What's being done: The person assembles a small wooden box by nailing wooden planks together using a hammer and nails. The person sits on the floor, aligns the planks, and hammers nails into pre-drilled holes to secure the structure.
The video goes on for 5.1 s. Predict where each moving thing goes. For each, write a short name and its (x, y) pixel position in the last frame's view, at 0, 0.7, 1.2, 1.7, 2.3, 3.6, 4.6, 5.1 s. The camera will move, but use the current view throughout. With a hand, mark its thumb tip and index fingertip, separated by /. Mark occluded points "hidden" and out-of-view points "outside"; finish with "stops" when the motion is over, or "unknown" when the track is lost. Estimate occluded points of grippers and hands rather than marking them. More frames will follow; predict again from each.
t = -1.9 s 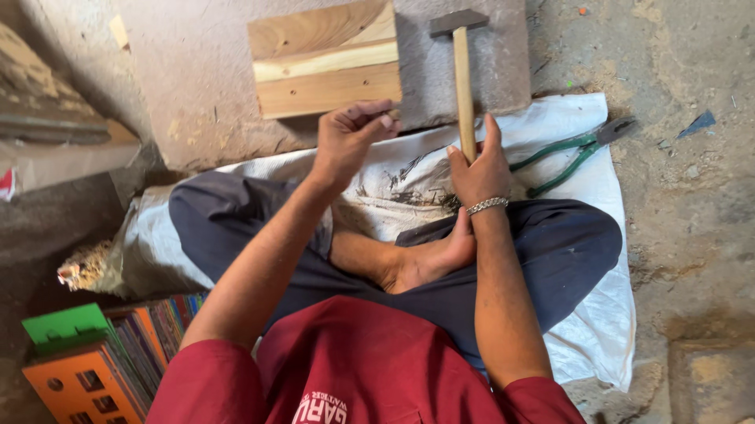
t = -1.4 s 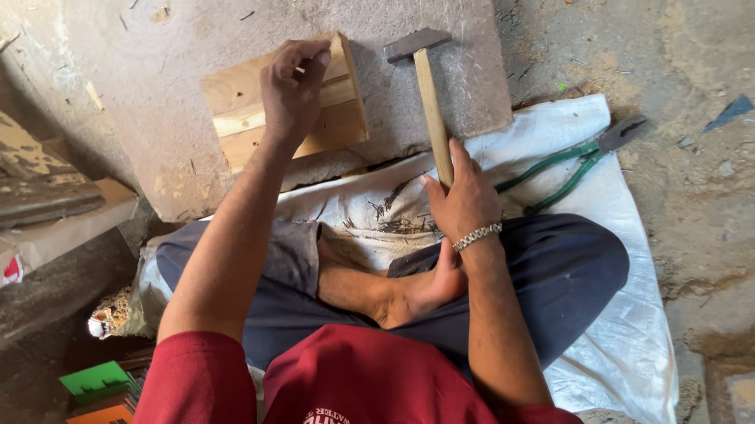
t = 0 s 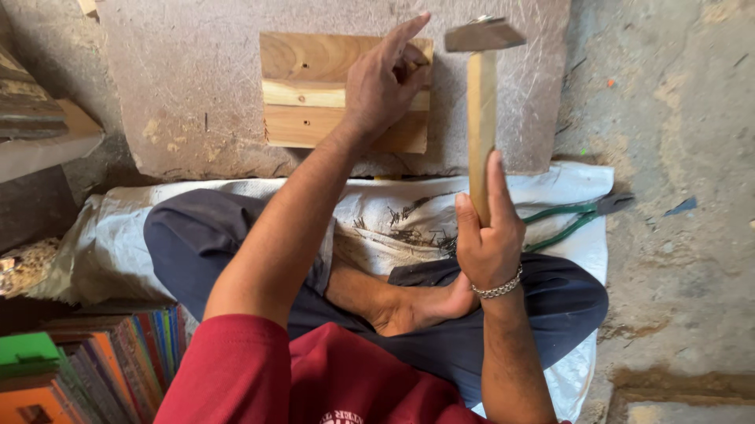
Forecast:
wooden-handled hammer: (481, 124) (470, 120) (478, 114) (476, 122) (500, 149) (488, 134) (497, 142) (493, 145)
left hand: (426, 73)/(423, 17) (424, 72)/outside (412, 56)/outside (405, 49)/(397, 15) (412, 90)/(402, 55) (387, 193)/(384, 193) (421, 246)/(426, 236) (422, 247)/(423, 224)
right hand: (461, 196)/(494, 154) (454, 194)/(475, 147) (461, 188)/(479, 144) (451, 192)/(465, 155) (482, 199)/(507, 166) (478, 187)/(504, 157) (481, 199)/(520, 178) (432, 244)/(432, 236)

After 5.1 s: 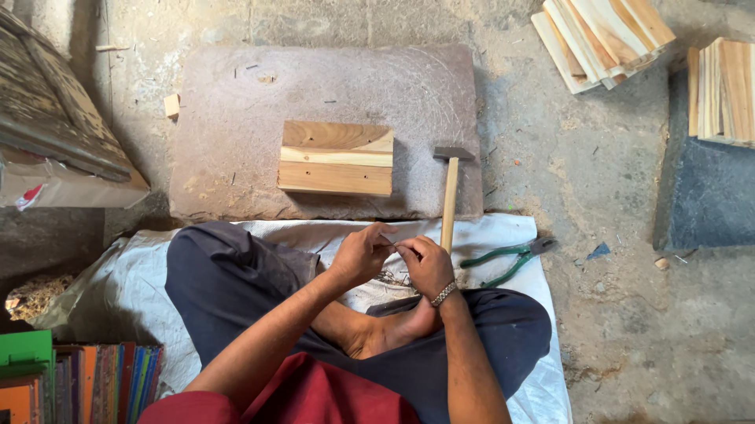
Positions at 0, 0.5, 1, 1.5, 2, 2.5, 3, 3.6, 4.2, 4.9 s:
wooden-handled hammer: (451, 194) (451, 194) (451, 194) (451, 195) (447, 198) (420, 172) (428, 162) (495, 125) (479, 175) (452, 205)
small metal nail: (389, 244) (396, 219) (390, 145) (392, 143) (391, 154) (391, 151) (388, 154) hidden hidden hidden
left hand: (393, 247)/(393, 229) (396, 217)/(396, 218) (386, 148)/(385, 143) (389, 147)/(389, 142) (385, 158)/(391, 150) (390, 159)/(379, 117) (387, 160)/(374, 114) (378, 157)/(373, 124) (379, 156)/(362, 127) (390, 198)/(381, 185)
right hand: (400, 244)/(401, 241) (406, 233)/(407, 229) (437, 211)/(441, 206) (439, 217)/(461, 207) (432, 215)/(451, 192) (411, 212)/(419, 179) (413, 208)/(427, 176) (451, 189)/(482, 161) (424, 217)/(448, 195) (441, 224)/(459, 203)

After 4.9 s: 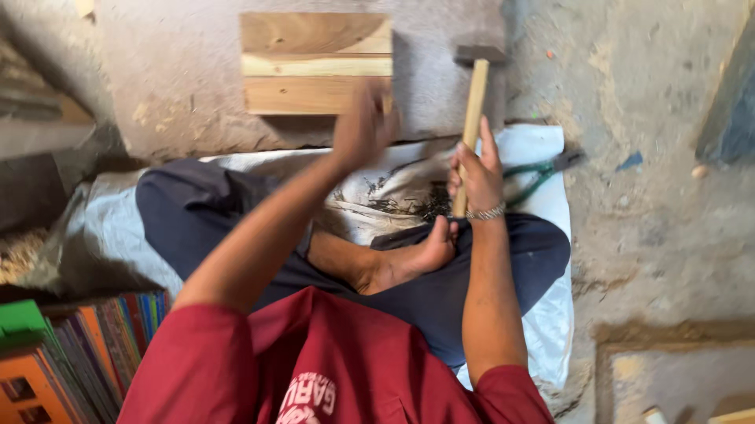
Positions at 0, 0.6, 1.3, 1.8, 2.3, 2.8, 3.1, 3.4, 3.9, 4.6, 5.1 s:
wooden-handled hammer: (473, 120) (473, 110) (465, 112) (465, 112) (471, 107) (468, 112) (466, 117) (463, 114) (414, 113) (448, 88) (472, 82)
small metal nail: hidden hidden (378, 206) (363, 175) (378, 76) (377, 68) (380, 69) (383, 74) (383, 71) hidden hidden
left hand: (397, 116)/(385, 99) (423, 217)/(422, 211) (363, 199)/(359, 199) (357, 180)/(360, 168) (372, 80)/(375, 75) (368, 70)/(372, 67) (369, 71)/(378, 66) (376, 75)/(382, 69) (383, 80)/(373, 26) (381, 75)/(360, 20) (372, 75)/(355, 27)
right hand: (461, 148)/(483, 118) (461, 149)/(485, 117) (394, 137)/(397, 110) (386, 122)/(387, 90) (454, 161)/(481, 137) (450, 156)/(479, 135) (453, 145)/(461, 135) (450, 138)/(460, 117) (410, 166)/(423, 126) (424, 158)/(450, 122) (445, 160)/(468, 128)

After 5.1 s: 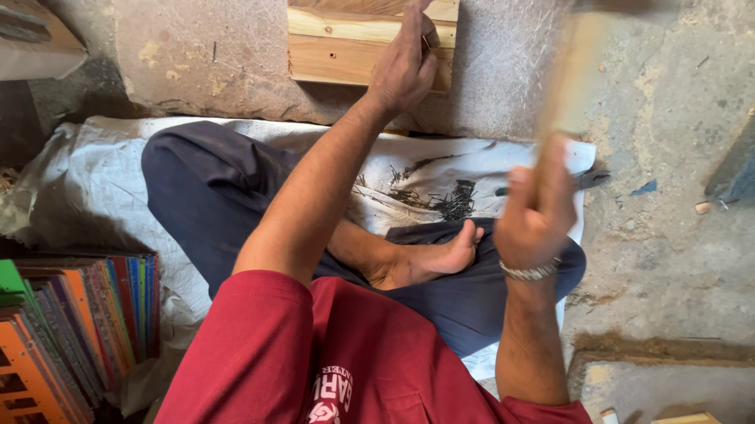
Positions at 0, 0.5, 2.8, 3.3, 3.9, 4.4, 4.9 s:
wooden-handled hammer: (564, 94) (517, 96) (535, 122) stops
small wooden plank box: (372, 39) (372, 39) (368, 13) (371, 30) (381, 34) (375, 34) (382, 32)
right hand: (521, 174)/(559, 146) (492, 170)/(523, 138) (347, 78)/(330, 39) (341, 67)/(330, 12) (343, 71)/outside (340, 71)/outside (343, 70)/outside

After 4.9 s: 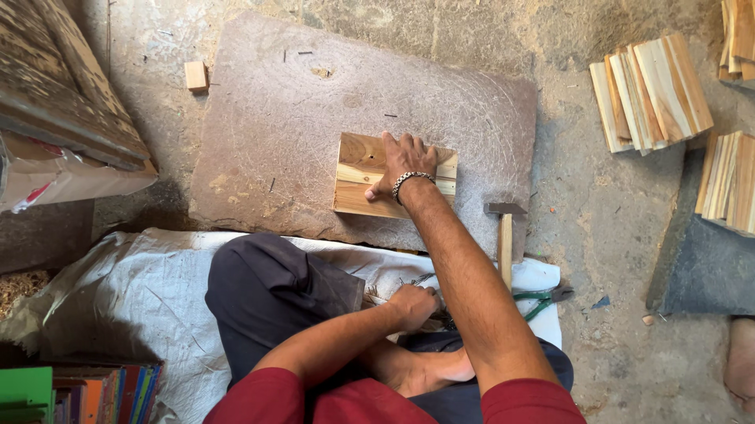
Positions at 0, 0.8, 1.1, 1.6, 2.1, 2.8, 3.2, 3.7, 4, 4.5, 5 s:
wooden-handled hammer: (506, 244) (506, 244) (506, 244) (506, 244) (506, 244) (506, 244) (500, 245) (458, 208) (403, 163) (415, 153) (406, 150)
small metal nail: hidden hidden (430, 298) (365, 207) (366, 140) (362, 133) (364, 136) (366, 137) (365, 140) (364, 142) hidden
left hand: (425, 314)/(427, 308) (442, 319)/(445, 301) (423, 305)/(428, 299) (365, 216)/(366, 210) (363, 142)/(362, 133) (359, 138)/(360, 131) (362, 139)/(363, 133) (364, 144)/(344, 110) (360, 144)/(336, 110) (362, 144)/(335, 109) (351, 147)/(329, 113)
right hand: (366, 201)/(385, 135) (371, 198)/(389, 131) (365, 203)/(382, 137) (363, 207)/(382, 138) (366, 201)/(383, 131) (379, 205)/(409, 152) (485, 281)/(507, 273) (450, 261)/(471, 227) (407, 221)/(417, 184) (413, 211)/(425, 175) (411, 208)/(419, 173)

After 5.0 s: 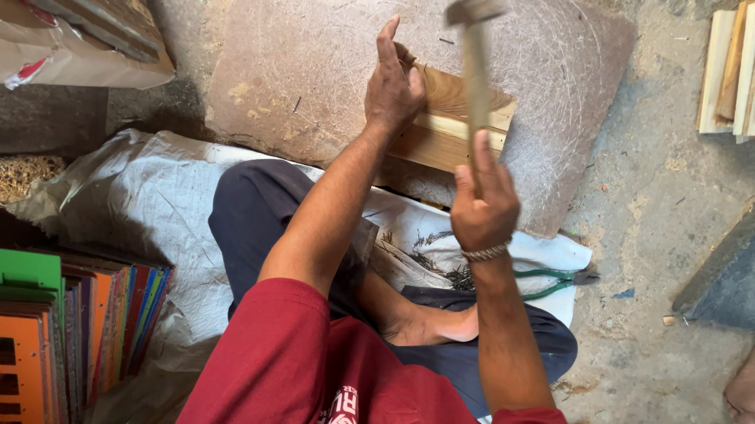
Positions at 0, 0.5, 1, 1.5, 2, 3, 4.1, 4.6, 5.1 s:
wooden-handled hammer: (477, 94) (507, 83) (515, 85) (453, 115) (497, 238) (489, 190) (512, 183) stops
small metal nail: hidden hidden hidden hidden hidden hidden hidden (463, 226) (495, 75)
left hand: (408, 69)/(392, 18) (410, 61)/(397, 30) (410, 60)/(399, 35) (409, 61)/(399, 38) (419, 78)/(405, 52) (456, 262)/(464, 251) (455, 220)/(455, 219) (459, 223)/(459, 221) (491, 83)/(487, 79)
right hand: (461, 167)/(486, 130) (475, 159)/(500, 124) (477, 157)/(497, 129) (452, 172)/(472, 134) (479, 261)/(507, 239) (479, 218)/(500, 204) (472, 240)/(468, 239) (472, 233)/(471, 232) (480, 227)/(479, 227)

